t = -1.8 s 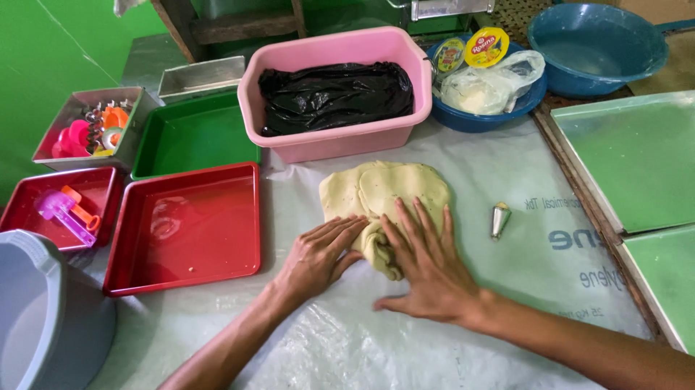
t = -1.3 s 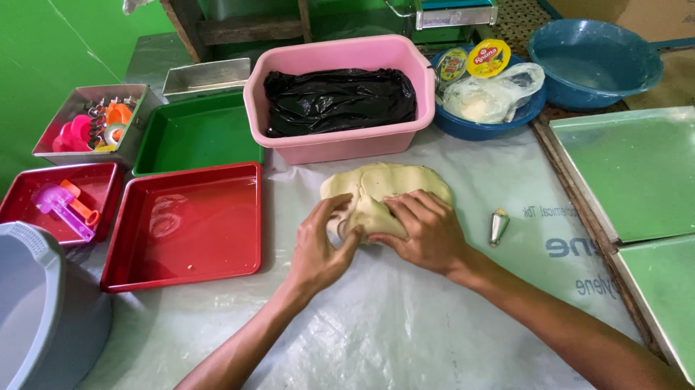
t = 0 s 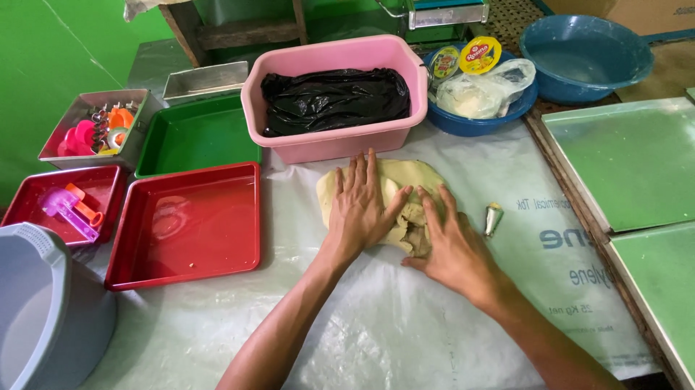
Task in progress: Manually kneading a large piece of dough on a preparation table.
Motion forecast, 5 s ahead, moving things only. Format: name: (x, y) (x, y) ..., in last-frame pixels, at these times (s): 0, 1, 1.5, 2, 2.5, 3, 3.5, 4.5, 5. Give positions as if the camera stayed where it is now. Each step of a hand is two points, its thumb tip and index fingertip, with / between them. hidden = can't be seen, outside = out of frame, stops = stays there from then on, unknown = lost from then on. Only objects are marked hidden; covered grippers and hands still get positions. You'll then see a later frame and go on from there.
large piece of pale yellow dough: (386, 204) (387, 195) (379, 196) (372, 202) (375, 197) (376, 199) (373, 200) (376, 210) (377, 207)
left hand: (409, 188)/(370, 152) (439, 222)/(408, 196) (418, 191)/(407, 191) (378, 202)/(368, 159) (331, 172)/(341, 145) (364, 182)/(360, 158) (388, 195)/(365, 167) (387, 183)/(383, 159) (389, 183)/(381, 156)
right hand: (401, 259)/(424, 187) (441, 213)/(439, 178) (404, 182)/(403, 152) (370, 207)/(372, 151) (353, 203)/(358, 177) (358, 186)/(371, 191) (381, 214)/(365, 179) (387, 171)/(395, 161) (386, 174)/(395, 162)

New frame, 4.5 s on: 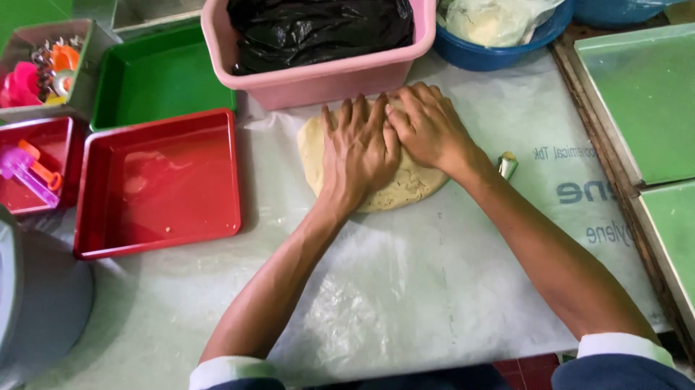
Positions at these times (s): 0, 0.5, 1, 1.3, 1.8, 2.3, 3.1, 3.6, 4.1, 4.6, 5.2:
left hand: (388, 127)/(384, 99) (390, 128)/(382, 97) (359, 110)/(350, 116) (354, 124)/(346, 114) (356, 125)/(347, 113) (368, 146)/(350, 129) (343, 147)/(343, 136) (360, 114)/(346, 132) (355, 107)/(350, 136) (358, 104)/(349, 120) (428, 109)/(392, 119)
right hand: (388, 114)/(397, 102) (388, 117)/(398, 104) (351, 101)/(365, 109) (334, 105)/(359, 116) (344, 112)/(357, 109) (356, 108)/(356, 110) (345, 114)/(350, 118) (355, 113)/(365, 124) (365, 109)/(393, 135) (374, 111)/(379, 114) (404, 117)/(394, 120)

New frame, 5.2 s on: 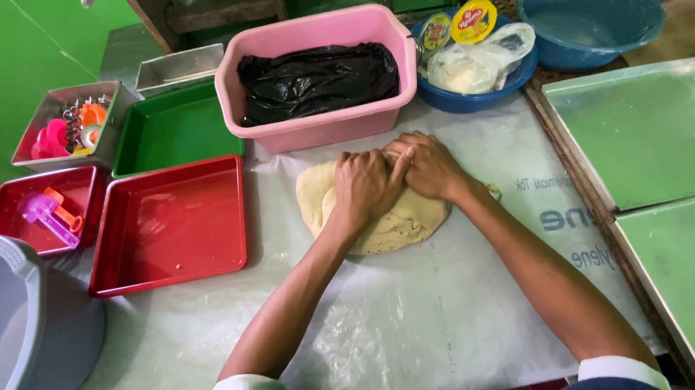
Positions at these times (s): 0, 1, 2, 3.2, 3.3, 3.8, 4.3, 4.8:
large piece of pale yellow dough: (374, 203) (375, 206) (371, 207) (371, 208) (370, 207) (377, 212) (373, 219) (384, 229)
left hand: (415, 154)/(383, 163) (402, 156)/(380, 181) (363, 156)/(350, 182) (353, 211)/(323, 195) (348, 217)/(321, 191) (357, 222)/(331, 198) (361, 231)/(332, 203) (370, 253)/(354, 209)
right hand: (394, 160)/(385, 164) (403, 144)/(412, 166) (361, 177)/(393, 173) (384, 198)/(404, 169) (384, 202)/(404, 174) (379, 214)/(401, 185) (385, 225)/(396, 183) (404, 243)/(406, 205)

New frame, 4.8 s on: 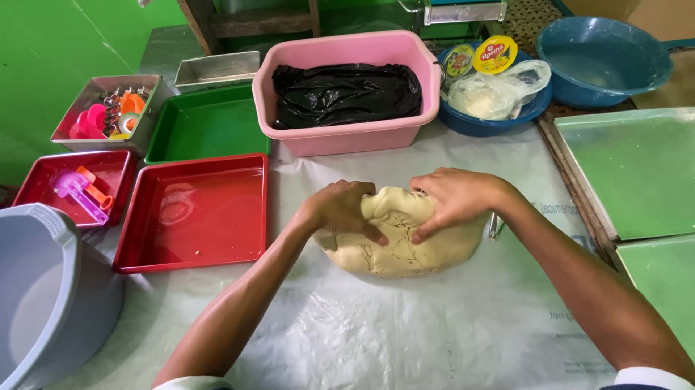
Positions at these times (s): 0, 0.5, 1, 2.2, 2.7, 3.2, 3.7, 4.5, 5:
large piece of pale yellow dough: (400, 230) (405, 198) (377, 179) (377, 205) (381, 207) (379, 204) (380, 208) stops
left hand: (384, 251)/(370, 208) (383, 220)/(366, 165) (344, 181)/(352, 171) (382, 185)/(371, 158) (391, 183)/(369, 156) (341, 150)/(345, 145) (356, 145)/(349, 161) (325, 150)/(345, 159) (320, 168)/(316, 177)
right hand: (420, 244)/(423, 208) (436, 221)/(436, 181) (409, 178)/(389, 163) (389, 167)/(387, 163) (400, 128)/(376, 131) (357, 164)/(354, 153) (349, 213)/(358, 164) (342, 210)/(345, 168) (316, 237)/(327, 185)

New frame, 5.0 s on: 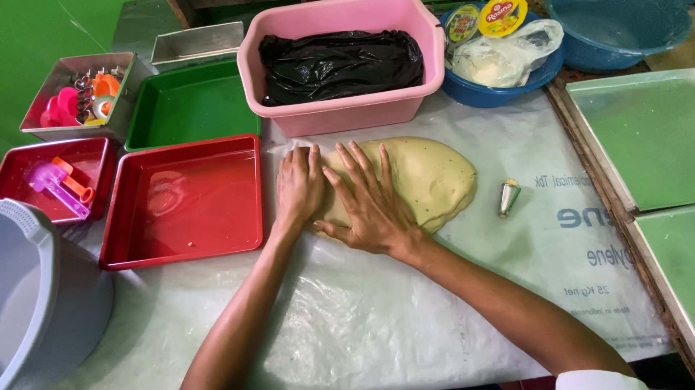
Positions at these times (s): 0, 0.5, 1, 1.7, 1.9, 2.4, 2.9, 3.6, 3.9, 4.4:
left hand: (317, 150)/(313, 160) (314, 162)/(305, 156) (317, 151)/(313, 159) (430, 143)/(398, 116) (421, 151)/(399, 142) (423, 151)/(395, 147) (376, 129)/(363, 135) (361, 143)/(353, 164) (355, 139)/(354, 161) (358, 140)/(351, 173)
right hand: (316, 224)/(325, 168) (342, 164)/(325, 162) (328, 171)/(323, 162) (438, 127)/(434, 115) (412, 137)/(411, 134) (413, 123)/(417, 143) (401, 125)/(418, 155) (360, 144)/(379, 158) (357, 139)/(382, 161) (353, 139)/(385, 171)

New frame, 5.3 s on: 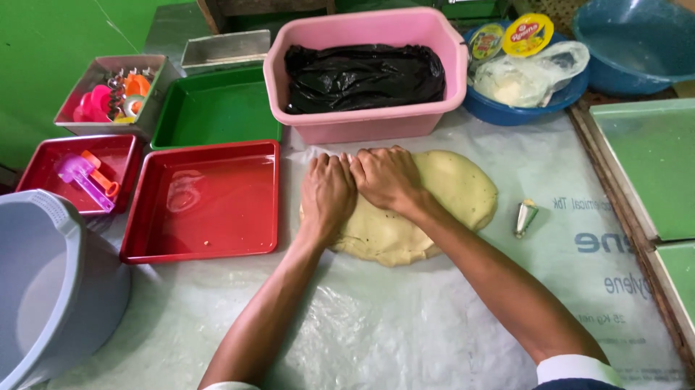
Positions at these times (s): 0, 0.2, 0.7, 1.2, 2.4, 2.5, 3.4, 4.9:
left hand: (345, 161)/(341, 174) (346, 155)/(340, 175) (342, 155)/(333, 178) (338, 161)/(329, 180) (335, 162)/(321, 189) (335, 164)/(321, 189) (333, 161)/(319, 183) (345, 172)/(345, 172)
right hand: (353, 162)/(367, 173) (349, 158)/(370, 177) (347, 157)/(374, 182) (351, 162)/(355, 169) (394, 152)/(411, 160) (393, 155)/(409, 161) (422, 148)/(433, 155) (419, 160)/(436, 182)

